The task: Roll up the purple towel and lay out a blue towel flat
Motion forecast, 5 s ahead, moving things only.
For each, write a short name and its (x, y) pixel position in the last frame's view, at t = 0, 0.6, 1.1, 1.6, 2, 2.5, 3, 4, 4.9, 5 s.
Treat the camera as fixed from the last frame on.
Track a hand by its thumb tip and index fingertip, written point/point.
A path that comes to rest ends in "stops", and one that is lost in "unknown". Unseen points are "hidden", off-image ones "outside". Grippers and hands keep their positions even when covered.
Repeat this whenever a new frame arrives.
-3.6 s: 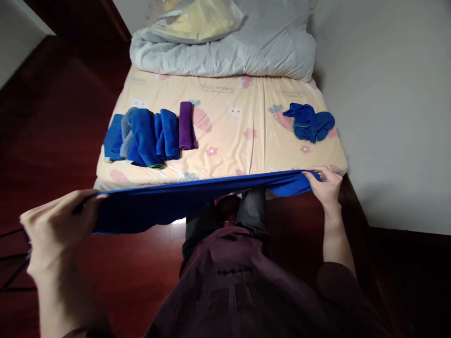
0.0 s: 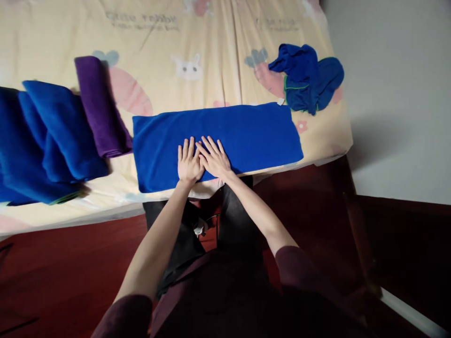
left hand: (206, 155)/(203, 139) (175, 159)/(165, 145) (169, 145)/(159, 134) (144, 144)/(124, 132) (169, 146)/(158, 133) unknown
right hand: (196, 155)/(191, 135) (256, 143)/(258, 128) (274, 138)/(277, 126) (277, 134)/(278, 125) (292, 93)/(291, 93) (282, 105)/(284, 105) (280, 105)/(282, 97) (295, 145)/(298, 135) (250, 141)/(247, 130) (271, 137)/(269, 129)

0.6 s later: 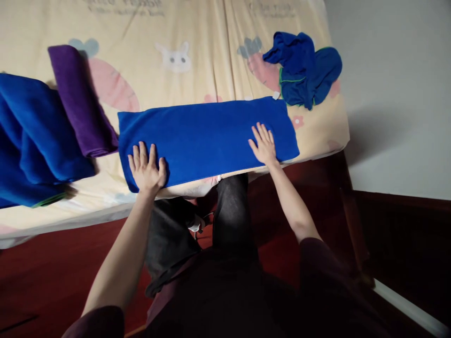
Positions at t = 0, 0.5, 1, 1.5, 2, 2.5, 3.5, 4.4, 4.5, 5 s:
left hand: (164, 159)/(154, 144) (157, 144)/(147, 132) (131, 143)/(109, 130) (157, 145)/(145, 131) unknown
right hand: (250, 141)/(252, 125) (268, 134)/(272, 122) (272, 130)/(272, 121) (287, 87)/(287, 86) (276, 100)/(279, 100) (274, 100)/(276, 92) (290, 142)/(294, 131) (243, 138)/(240, 127) (265, 134)/(264, 125) (235, 134)/(234, 116)

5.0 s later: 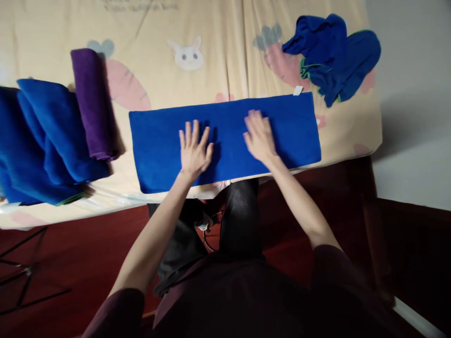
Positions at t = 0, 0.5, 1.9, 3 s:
left hand: (211, 143)/(204, 129) (156, 121)/(145, 121) (182, 229)/(177, 214) (212, 199)/(217, 188)
right hand: (247, 137)/(247, 118) (306, 102)/(312, 96) (218, 215)/(214, 213) (237, 178)/(237, 182)

